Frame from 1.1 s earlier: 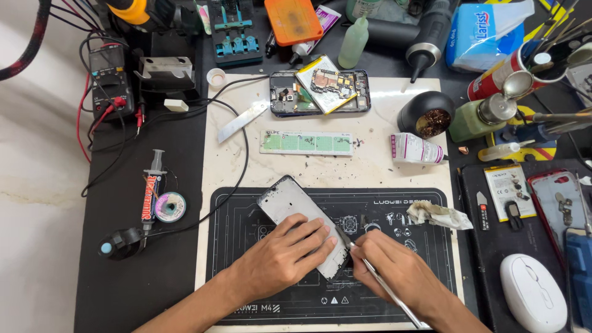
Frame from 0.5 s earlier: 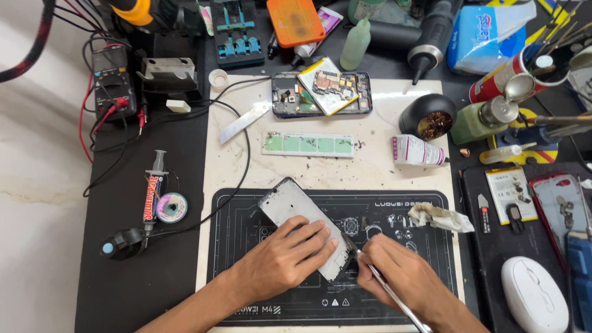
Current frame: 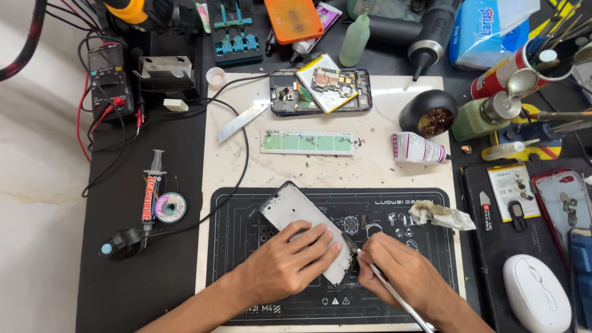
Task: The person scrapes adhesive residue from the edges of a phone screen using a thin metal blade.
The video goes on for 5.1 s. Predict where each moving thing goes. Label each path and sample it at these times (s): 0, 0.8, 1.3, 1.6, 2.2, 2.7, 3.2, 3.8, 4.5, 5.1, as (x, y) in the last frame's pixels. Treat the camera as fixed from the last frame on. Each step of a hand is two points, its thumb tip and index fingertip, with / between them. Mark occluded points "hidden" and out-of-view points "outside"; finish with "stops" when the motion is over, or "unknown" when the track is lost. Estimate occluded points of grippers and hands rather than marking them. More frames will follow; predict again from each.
thin metal blade with silver handle: (386, 285) (391, 285) (388, 287) (387, 286) (381, 282) (381, 279) (398, 278) (389, 287) (392, 290) (389, 284)
right hand: (357, 267)/(364, 258) (368, 272)/(376, 264) (362, 268)/(369, 259) (358, 266)/(364, 258) (352, 260)/(360, 253) (350, 263)/(358, 251) (373, 264)/(381, 252) (366, 276)/(372, 263) (364, 270)/(372, 268) (361, 266)/(367, 258)

